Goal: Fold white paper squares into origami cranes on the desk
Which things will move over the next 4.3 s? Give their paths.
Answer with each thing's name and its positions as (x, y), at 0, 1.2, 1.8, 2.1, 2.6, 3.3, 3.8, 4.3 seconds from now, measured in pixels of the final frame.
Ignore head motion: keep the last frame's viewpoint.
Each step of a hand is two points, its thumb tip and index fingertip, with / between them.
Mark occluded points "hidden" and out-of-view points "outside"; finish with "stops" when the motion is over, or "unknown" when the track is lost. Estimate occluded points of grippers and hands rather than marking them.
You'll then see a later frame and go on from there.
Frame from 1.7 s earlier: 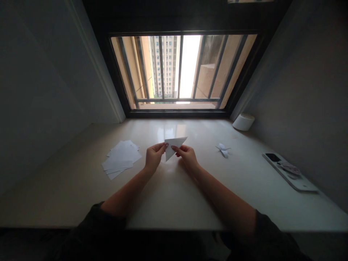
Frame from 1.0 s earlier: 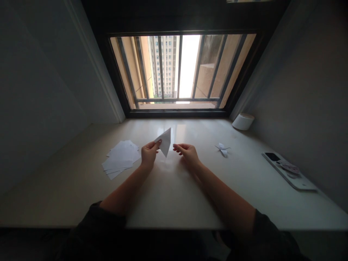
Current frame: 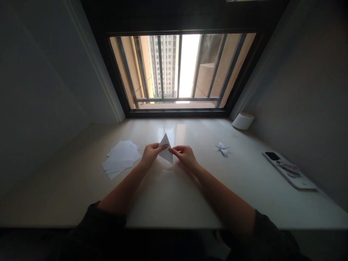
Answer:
white paper square: (166, 149) (163, 145) (173, 139) (172, 140) (175, 142) (172, 140) stops
left hand: (167, 145)/(167, 148) (165, 143)/(163, 145) (174, 150)/(174, 151) (174, 154)/(175, 155) (174, 155)/(175, 157) (172, 151)/(172, 154) (170, 147)/(170, 146) (169, 146)/(169, 147)
right hand: (170, 149)/(170, 152) (171, 148)/(170, 147) (176, 144)/(175, 146) (179, 142)/(178, 144) (190, 136)/(189, 139) (182, 140)/(180, 144) (178, 142)/(178, 148) (176, 143)/(176, 148)

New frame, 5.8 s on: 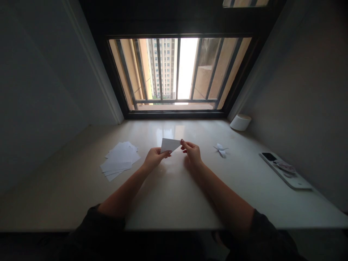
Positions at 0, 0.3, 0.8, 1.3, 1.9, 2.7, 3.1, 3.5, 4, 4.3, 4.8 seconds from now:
left hand: (172, 152)/(171, 153) (169, 149)/(168, 151) (168, 149)/(165, 150) (173, 154)/(169, 147) (163, 147)/(161, 146) (161, 143)/(161, 147) (160, 144)/(162, 146) (161, 149)/(162, 152) (160, 140)/(160, 136) (170, 147)/(166, 137) (168, 147)/(167, 141)
right hand: (182, 140)/(181, 145) (184, 140)/(181, 139) (175, 146)/(173, 145) (176, 144)/(176, 149) (172, 149)/(175, 151) (179, 145)/(177, 144) (178, 147)/(176, 142) (178, 145)/(179, 148) (176, 145)/(177, 145) (173, 147)/(175, 144) (173, 148)/(174, 142)

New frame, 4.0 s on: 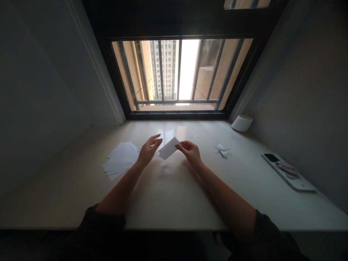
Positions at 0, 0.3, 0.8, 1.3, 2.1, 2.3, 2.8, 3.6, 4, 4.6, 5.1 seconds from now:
white paper square: (169, 148) (169, 150) (169, 151) (169, 151) (172, 154) (173, 154) (173, 155) (171, 152) (169, 151) (158, 150) (160, 150)
left hand: (161, 141)/(161, 136) (171, 148)/(167, 138) (169, 147)/(168, 142) (168, 147)/(167, 141) (172, 150)/(172, 149) (172, 150)/(172, 150) (173, 150)/(173, 151) (170, 147)/(168, 151) (167, 146)/(166, 150) (160, 140)/(159, 140) (165, 142)/(164, 142)
right hand: (177, 146)/(178, 145) (175, 148)/(176, 145) (174, 148)/(175, 142) (174, 148)/(175, 142) (177, 146)/(176, 143) (175, 148)/(174, 151) (179, 144)/(176, 150) (173, 148)/(173, 151) (173, 149)/(172, 153) (166, 158)/(167, 162) (169, 154)/(168, 153)

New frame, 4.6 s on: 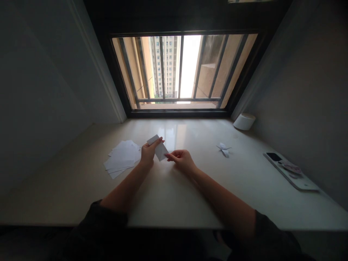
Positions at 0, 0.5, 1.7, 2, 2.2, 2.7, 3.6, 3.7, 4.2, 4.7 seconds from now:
white paper square: (158, 148) (160, 148) (164, 147) (161, 150) (162, 151) (161, 152) (170, 142) stops
left hand: (160, 138)/(159, 138) (165, 141)/(164, 140) (168, 144)/(169, 144) (163, 141)/(164, 140) (162, 140)/(163, 140) (161, 139)/(161, 139) (168, 143)/(169, 144) (168, 143)/(169, 145) (170, 147)/(171, 143) (169, 146)/(170, 147)
right hand: (166, 156)/(168, 161) (169, 152)/(169, 151) (171, 152)/(170, 154) (168, 154)/(167, 156) (168, 155)/(168, 157) (167, 155)/(168, 158) (177, 145)/(176, 146) (176, 146)/(177, 141) (170, 151)/(172, 141) unknown

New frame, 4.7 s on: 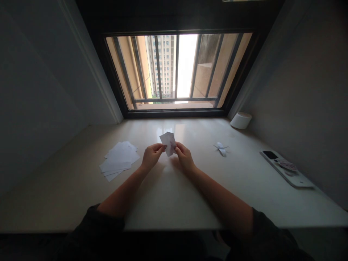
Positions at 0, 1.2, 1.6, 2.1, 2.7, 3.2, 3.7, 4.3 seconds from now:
white paper square: (169, 144) (168, 142) (169, 142) (170, 140) (171, 143) (168, 148) stops
left hand: (167, 147)/(168, 147) (158, 145)/(158, 145) (157, 140)/(159, 141) (163, 143)/(162, 147) (165, 147)/(158, 142) (166, 147)/(165, 141) (167, 148)/(167, 143) (167, 148)/(167, 144)

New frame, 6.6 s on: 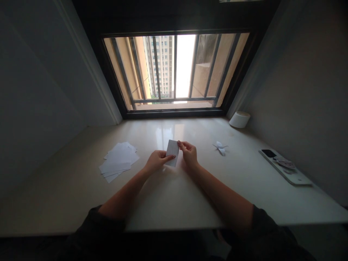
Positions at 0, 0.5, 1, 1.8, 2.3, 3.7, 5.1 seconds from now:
white paper square: (172, 153) (167, 147) (164, 153) (156, 148) (158, 149) (160, 152) (159, 152)
left hand: (175, 157)/(172, 161) (170, 151)/(170, 153) (167, 146)/(168, 148) (159, 141)/(160, 142) (160, 142)/(161, 142) (163, 143)/(163, 143) (154, 139)/(155, 139)
right hand: (180, 141)/(177, 145) (173, 146)/(171, 150) (169, 150)/(170, 155) (164, 154)/(166, 160) (163, 156)/(167, 162) (166, 154)/(167, 159) (167, 152)/(167, 159)

